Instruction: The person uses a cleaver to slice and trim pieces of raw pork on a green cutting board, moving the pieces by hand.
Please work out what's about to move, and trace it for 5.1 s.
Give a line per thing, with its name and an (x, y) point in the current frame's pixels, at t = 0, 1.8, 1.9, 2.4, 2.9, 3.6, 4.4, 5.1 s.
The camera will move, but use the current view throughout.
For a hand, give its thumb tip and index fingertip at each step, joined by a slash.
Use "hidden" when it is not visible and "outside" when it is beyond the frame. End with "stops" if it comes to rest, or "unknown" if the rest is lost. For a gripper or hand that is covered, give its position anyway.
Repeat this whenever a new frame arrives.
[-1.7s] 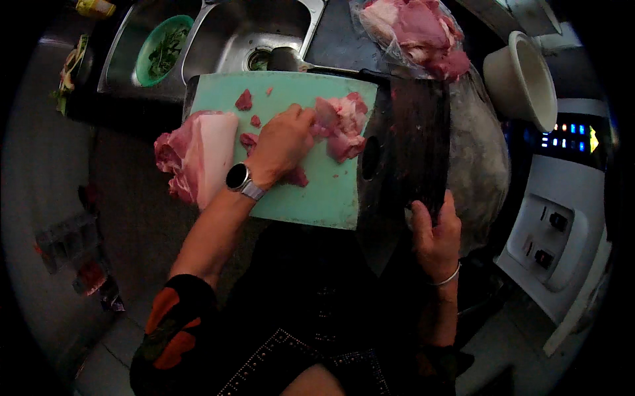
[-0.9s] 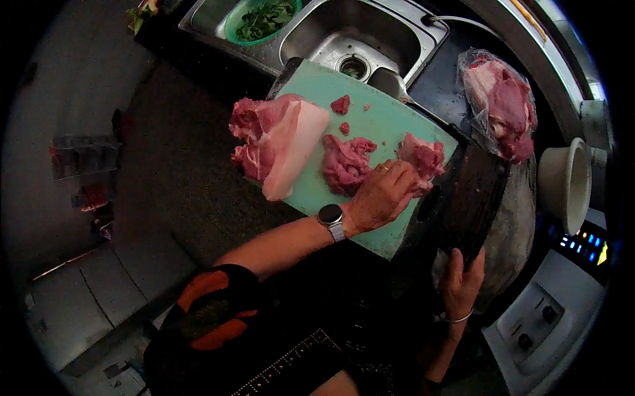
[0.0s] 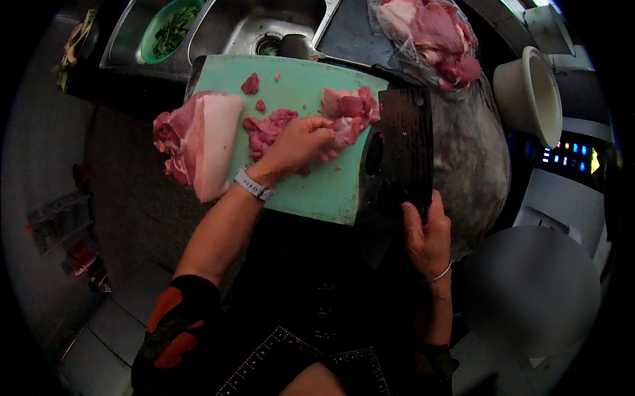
cleaver: (407, 153) (307, 172) (302, 173) (332, 155) (271, 153) (244, 139) (216, 117) (309, 99)
large pork slab with skin: (198, 144) (196, 143) (195, 141) (230, 150) (234, 150) (233, 142) (224, 140) (221, 137)
fatty pork trimmings: (347, 117) (366, 118) stops
left hand: (330, 134)/(336, 137) (189, 136)/(175, 93) (190, 138)/(175, 93) (246, 203)/(207, 169) (251, 202)/(211, 164) (246, 204)/(218, 155) (239, 196)/(210, 144) (183, 134)/(189, 122)
right hand: (406, 205)/(416, 192) (312, 224)/(326, 215) (309, 226)/(323, 215) (344, 214)/(355, 211) (333, 198)/(329, 191) (296, 174)/(297, 165) (261, 134)/(261, 127) (341, 151)/(349, 130)

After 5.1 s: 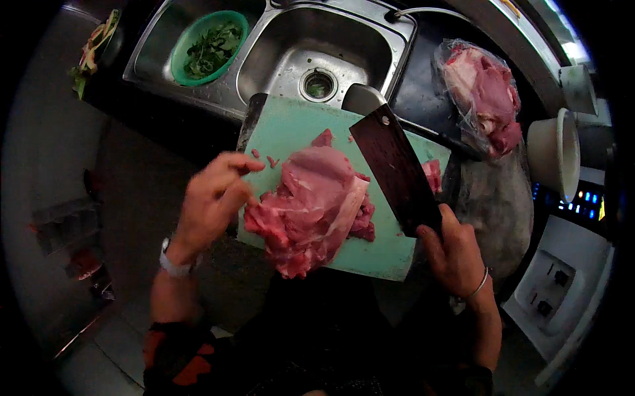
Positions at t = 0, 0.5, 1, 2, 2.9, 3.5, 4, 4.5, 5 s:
cleaver: (395, 173) (403, 179) (370, 170) (358, 160) (317, 169) (293, 149) (285, 151) (299, 156) (305, 130)
large pork slab with skin: (308, 210) (305, 220) (306, 215) (292, 206) (267, 200) (267, 194) (266, 193) (265, 188) (272, 185)
lean pork strip: hidden hidden hidden (330, 161) (310, 129) (319, 120) (315, 115) (284, 97) (310, 95)
left hand: (265, 204)/(262, 183) (323, 178)/(340, 155) (295, 180)/(315, 159) (314, 161)/(336, 146) (297, 136)/(307, 128) (302, 127)/(316, 118) (304, 127)/(315, 115) (271, 93)/(283, 82) (312, 91)/(317, 87)
right hand: (423, 231)/(430, 211) (427, 235)/(432, 219) (401, 213)/(403, 218) (376, 170)/(384, 195) (393, 184)/(381, 164) (362, 163)/(360, 146) (355, 170)/(351, 151) (370, 171)/(369, 155) (367, 135)/(365, 131)

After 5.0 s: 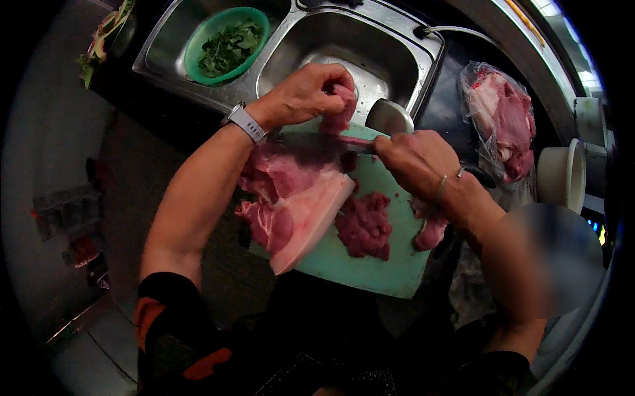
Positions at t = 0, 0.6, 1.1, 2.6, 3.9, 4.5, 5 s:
cleaver: (329, 145) (367, 145) (386, 252) (390, 249) (391, 251) (378, 222) (375, 217)
pile of lean pork slices: (364, 225) (364, 225) (364, 223) (394, 202) stops
lean pork strip: (338, 109) (276, 66) (290, 178) (374, 241) (381, 243) (378, 243) (375, 242)
left hand: (341, 106)/(346, 102) (275, 57)/(289, 45) (271, 157)/(293, 131) (370, 251)/(380, 239) stops
right hand: (393, 157)/(390, 152) (423, 187)/(419, 172) (422, 286)/(427, 283) (412, 289)/(414, 284) (403, 290)/(404, 285) (389, 269)/(395, 265) (388, 268)/(391, 261)

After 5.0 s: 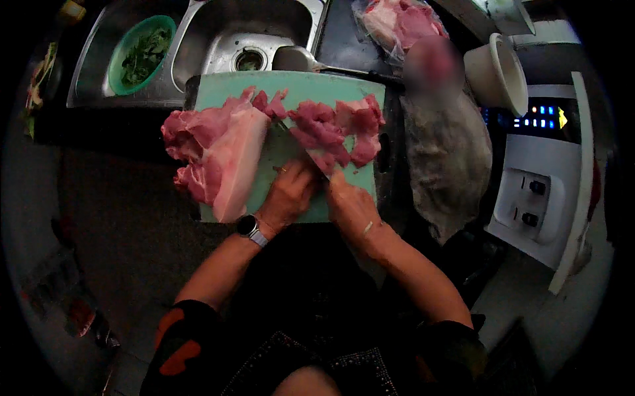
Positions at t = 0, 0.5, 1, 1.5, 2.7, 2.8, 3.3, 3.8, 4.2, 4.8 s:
cleaver: (308, 152) (303, 144) (325, 181) (319, 175) (344, 119) (332, 133) (344, 138) (349, 142) (355, 146) (366, 150)
pile of lean pork slices: (319, 132) (319, 132) (319, 132) (319, 132) (319, 132) (317, 137) (329, 147) stops
small dark pork chunk: (261, 100) (261, 100) (261, 100) (261, 100) (261, 100) (261, 100) (261, 100) (261, 100) (283, 110) (323, 130)
left hand: (315, 184)/(318, 170) (313, 183)/(317, 170) (313, 189)/(318, 176) (311, 189)/(315, 175) (288, 186)/(294, 172) (302, 181)/(309, 163) (277, 116)/(283, 103) (297, 161)/(302, 128) (280, 111)/(277, 101) (313, 146)/(320, 129)
right hand: (339, 197)/(340, 189) (328, 189)/(337, 184) (355, 219)/(355, 213) (347, 214)/(350, 209) (362, 166)/(371, 159) (356, 175)/(365, 168) (366, 197)/(369, 175) (372, 201)/(376, 185) (376, 206)/(381, 189) (383, 211)/(389, 194)

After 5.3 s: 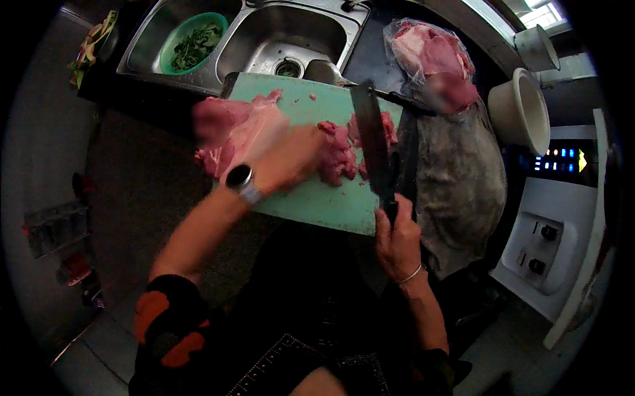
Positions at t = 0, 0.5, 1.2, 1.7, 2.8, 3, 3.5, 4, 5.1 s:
cleaver: (372, 142) (327, 152) (353, 138) (325, 150) (347, 149) (350, 149) (369, 151) (343, 153) (443, 139)
pile of lean pork slices: (337, 153) (325, 154) (297, 146) (297, 146) (297, 146) (297, 146) (297, 146) (297, 146) (366, 139)
green cutting board: (310, 150) (310, 150) (310, 150) (310, 150) (310, 150) (308, 149) (331, 141) stops
left hand: (311, 151)/(321, 135) (289, 195)/(294, 173) (291, 188)/(299, 179) (274, 187)/(282, 178) (183, 133)/(185, 132) (206, 173)/(219, 175) (237, 175)/(246, 176) (241, 175)/(249, 181) (379, 152)/(370, 123)
right hand: (378, 213)/(392, 195) (339, 205)/(352, 199) (354, 202)/(367, 198) (330, 212)/(345, 207) (347, 208)/(363, 205) (354, 204)/(367, 201) (373, 203)/(385, 201) (346, 206)/(361, 204) (432, 199)/(439, 195)

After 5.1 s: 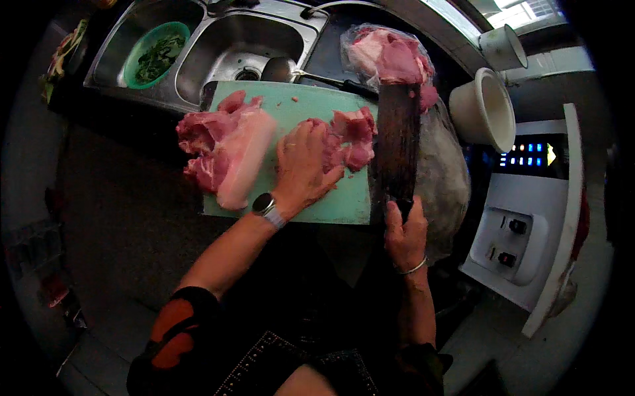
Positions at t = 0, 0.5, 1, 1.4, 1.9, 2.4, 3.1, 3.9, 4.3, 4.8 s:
cleaver: (399, 144) (367, 143) (310, 165) (337, 152) (312, 154) (351, 143) (320, 151) (394, 142) (370, 146) (309, 158)
pile of lean pork slices: (319, 148) (306, 166) (301, 167) (307, 162) (311, 156) (310, 158) (311, 155) (318, 165) (305, 164) (307, 168)
left hand: (334, 160)/(324, 132) (305, 188)/(311, 167) (296, 207)/(287, 176) (313, 174)/(309, 150) (286, 198)/(288, 191) (295, 178)/(290, 149) (286, 199)/(291, 192) (329, 142)/(318, 117) (316, 184)/(327, 165) (295, 195)/(287, 165)
right hand: (390, 203)/(398, 199) (372, 212)/(385, 201) (324, 217)/(336, 213) (349, 206)/(361, 199) (322, 204)/(336, 202) (348, 204)/(360, 201) (332, 201)/(343, 195) (385, 200)/(390, 199) (369, 210)/(382, 199) (322, 208)/(336, 204)

